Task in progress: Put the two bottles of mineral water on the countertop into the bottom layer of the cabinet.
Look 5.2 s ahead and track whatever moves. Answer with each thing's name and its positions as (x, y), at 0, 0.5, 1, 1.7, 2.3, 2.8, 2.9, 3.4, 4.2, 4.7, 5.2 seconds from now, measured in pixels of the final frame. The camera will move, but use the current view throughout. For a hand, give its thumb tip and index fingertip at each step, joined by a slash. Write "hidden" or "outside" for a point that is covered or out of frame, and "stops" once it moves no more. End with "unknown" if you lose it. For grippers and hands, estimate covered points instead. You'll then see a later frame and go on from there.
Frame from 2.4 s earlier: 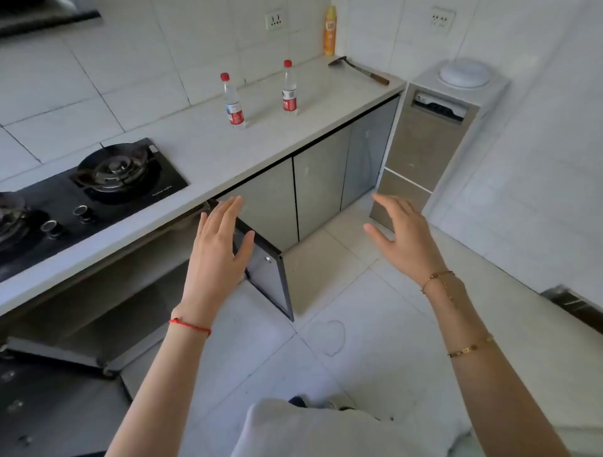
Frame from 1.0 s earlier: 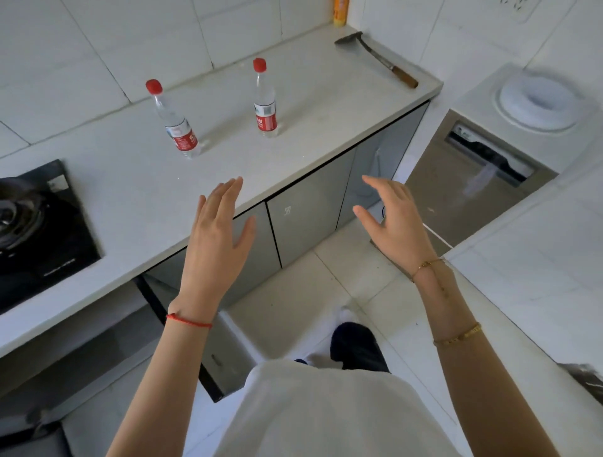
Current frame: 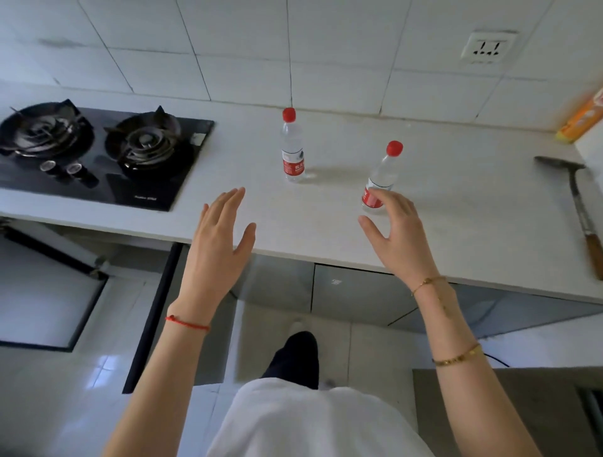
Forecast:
red-capped water bottle with red and white label: (293, 148) (293, 148) (293, 148) (290, 156) (252, 248) outside outside outside outside outside outside
red-capped water bottle with red and white label: (381, 179) (381, 179) (381, 179) (369, 179) (322, 217) (235, 355) (204, 399) outside outside outside outside
left hand: (250, 224)/(239, 189) (261, 150)/(257, 121) (282, 122)/(280, 97) (282, 136)/(282, 120) (248, 235)/(235, 216) outside outside outside outside outside outside
right hand: (362, 217)/(369, 193) (368, 147)/(377, 124) (380, 149)/(389, 131) (380, 158)/(374, 142) (325, 197)/(314, 183) (226, 350)/(196, 350) (188, 399)/(154, 407) outside outside outside outside

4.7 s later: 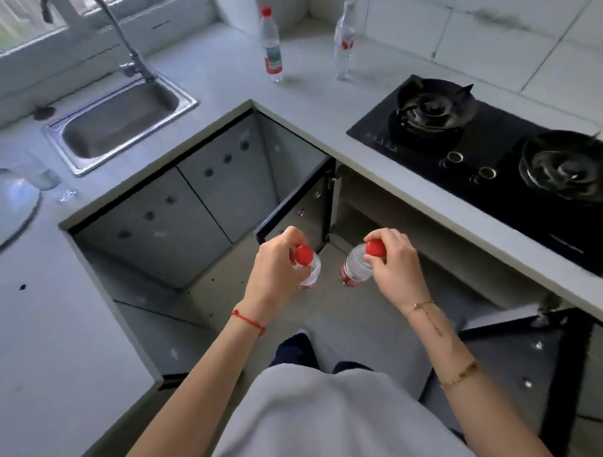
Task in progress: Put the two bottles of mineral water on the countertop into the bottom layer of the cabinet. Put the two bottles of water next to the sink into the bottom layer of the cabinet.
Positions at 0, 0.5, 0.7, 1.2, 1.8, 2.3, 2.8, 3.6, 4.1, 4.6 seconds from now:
red-capped water bottle with red and white label: (308, 268) (337, 211) (342, 214) (346, 225) (349, 227) (348, 221) stops
red-capped water bottle with red and white label: (359, 264) (361, 225) (361, 225) (358, 231) (359, 233) (359, 227) stops
left hand: (303, 266)/(303, 251) (335, 211)/(335, 201) (340, 212)/(341, 203) (347, 224)/(346, 217) (349, 224)/(350, 217) (347, 221)/(346, 214) (340, 203)/(342, 194) (213, 186)/(208, 173) (87, 299)/(66, 289) outside
right hand: (369, 257)/(367, 241) (369, 223)/(370, 214) (364, 222)/(367, 215) (360, 227)/(363, 226) (361, 230)/(366, 223) (360, 231)/(367, 224) (362, 212)/(373, 201) (284, 177)/(289, 152) (186, 214)/(174, 184) (53, 214)/(32, 192)

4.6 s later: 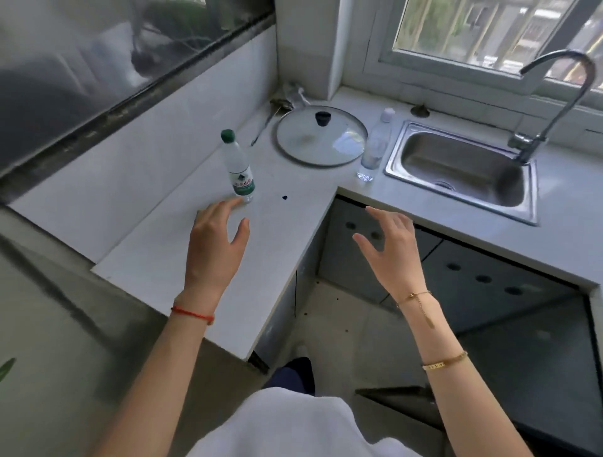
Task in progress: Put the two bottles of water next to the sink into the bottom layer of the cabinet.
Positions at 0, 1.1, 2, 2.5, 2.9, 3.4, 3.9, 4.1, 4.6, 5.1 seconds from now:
green-capped water bottle: (238, 168) (272, 160) (314, 156) (334, 271) (442, 435) outside outside outside outside outside
clear water bottle with pale cap: (376, 146) (376, 146) (373, 160) (392, 297) outside outside outside outside outside outside
left hand: (243, 220)/(239, 199) (269, 140)/(267, 130) (311, 139)/(313, 121) (341, 255)/(356, 238) (448, 428)/(480, 425) outside outside outside outside outside
right hand: (357, 235)/(369, 208) (381, 109)/(388, 91) (384, 137)/(385, 119) (412, 284)/(423, 268) outside outside outside outside outside outside

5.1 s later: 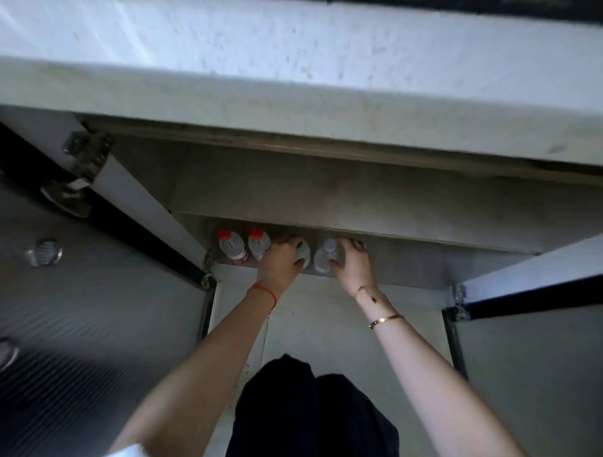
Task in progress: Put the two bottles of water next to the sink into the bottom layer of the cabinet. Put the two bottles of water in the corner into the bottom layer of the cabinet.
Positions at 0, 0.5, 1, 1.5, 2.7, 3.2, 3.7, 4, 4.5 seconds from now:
left hand: (301, 261)/(302, 238) (206, 323)/(215, 247) unknown
right hand: (332, 265)/(336, 246) (413, 281)/(427, 213) unknown

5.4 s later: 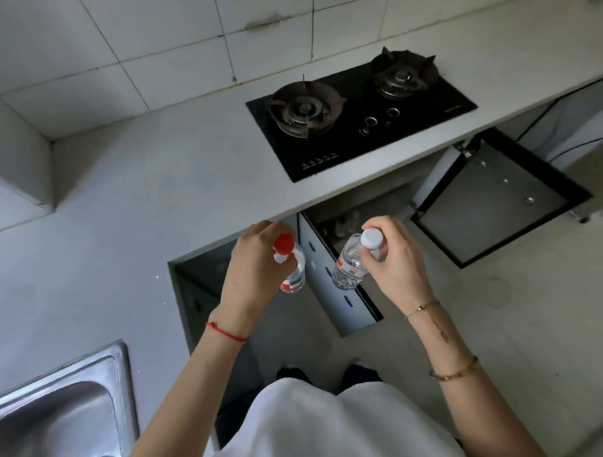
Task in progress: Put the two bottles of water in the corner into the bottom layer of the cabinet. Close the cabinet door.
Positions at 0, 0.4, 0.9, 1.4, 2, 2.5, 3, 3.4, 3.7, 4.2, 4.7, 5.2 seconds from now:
red-capped water bottle with blue-green label: (291, 267) (406, 265) (488, 217) (454, 186) (401, 199) (384, 210) stops
white-capped water bottle with red label: (355, 261) (466, 269) (518, 221) (467, 180) (408, 196) (386, 207) stops
grey cabinet door with black frame: (334, 283) (334, 283) (334, 283) (334, 283) (334, 283) (334, 283) (334, 283) (334, 283) (334, 283) (334, 283) (303, 285) (336, 279)
left hand: (288, 258)/(293, 235) (422, 257)/(428, 234) (503, 205)/(506, 192) (462, 176)/(462, 169) (407, 196)/(404, 192) (386, 207)/(385, 205) (386, 207)/(382, 199) (385, 219)/(379, 211) (382, 245)/(376, 239) (399, 306)/(395, 309) (377, 310)/(366, 326) (396, 298)/(394, 296)
right hand: (364, 248)/(366, 231) (496, 258)/(504, 246) (550, 207)/(555, 194) (486, 168)/(487, 158) (420, 188)/(416, 185) (394, 201)/(391, 198) (394, 203)/(392, 194) (394, 209)/(390, 199) (393, 228)/(387, 217) (412, 284)/(405, 274) (393, 315)/(388, 307) (413, 289)/(411, 275)

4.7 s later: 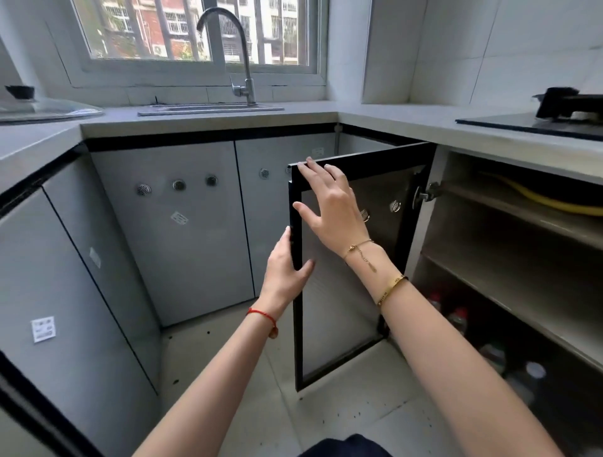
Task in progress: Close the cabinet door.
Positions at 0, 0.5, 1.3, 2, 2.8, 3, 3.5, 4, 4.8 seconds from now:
grey cabinet door with black frame: (351, 269) (367, 296) (468, 292) (484, 277) (475, 282) stops
left hand: (312, 260)/(287, 227) (337, 279)/(336, 255) (574, 352)/(581, 297) (593, 345)/outside outside outside unknown
right hand: (297, 203)/(304, 163) (345, 225)/(364, 180) outside outside outside outside unknown

